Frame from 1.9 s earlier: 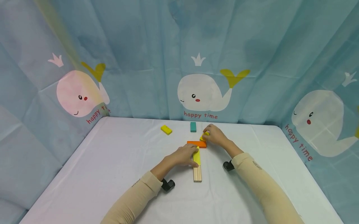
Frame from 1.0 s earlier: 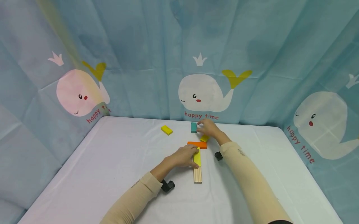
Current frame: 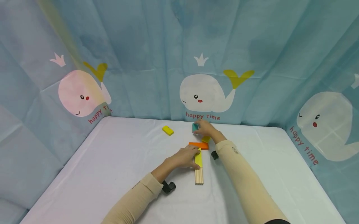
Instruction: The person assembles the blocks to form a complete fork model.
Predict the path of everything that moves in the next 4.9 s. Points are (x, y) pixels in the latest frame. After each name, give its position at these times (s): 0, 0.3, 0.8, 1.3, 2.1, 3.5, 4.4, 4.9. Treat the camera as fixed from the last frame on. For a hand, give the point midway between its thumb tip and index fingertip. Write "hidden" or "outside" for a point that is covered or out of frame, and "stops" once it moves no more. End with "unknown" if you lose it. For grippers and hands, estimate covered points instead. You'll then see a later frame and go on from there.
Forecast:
teal rectangular block: (195, 128) (195, 128) (195, 128) (195, 128) (195, 129) (197, 135) stops
right hand: (190, 128) (190, 129) (190, 129) (190, 129) (190, 130) (192, 136) stops

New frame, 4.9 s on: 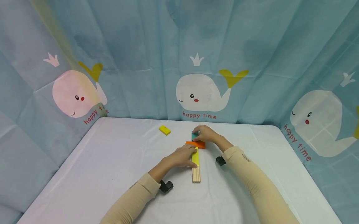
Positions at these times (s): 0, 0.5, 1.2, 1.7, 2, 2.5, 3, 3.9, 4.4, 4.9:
left hand: (194, 160) (194, 160) (194, 160) (194, 160) (194, 160) (194, 160) (194, 161) (183, 152) (173, 141) (167, 134)
right hand: (189, 138) (190, 138) (190, 138) (191, 138) (191, 139) (191, 139) (192, 141) (192, 149) (192, 154) (190, 159)

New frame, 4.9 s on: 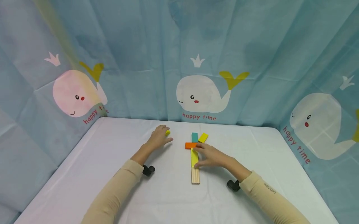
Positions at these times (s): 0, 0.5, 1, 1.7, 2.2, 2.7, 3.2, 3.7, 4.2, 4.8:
short yellow block: (166, 131) (165, 131) (165, 130) (165, 131) (165, 130) (165, 131) (165, 130) (170, 131) (174, 132) (179, 133)
left hand: (167, 134) (163, 131) (162, 131) (161, 131) (161, 131) (162, 132) (162, 132) (168, 132) (172, 133) (176, 134)

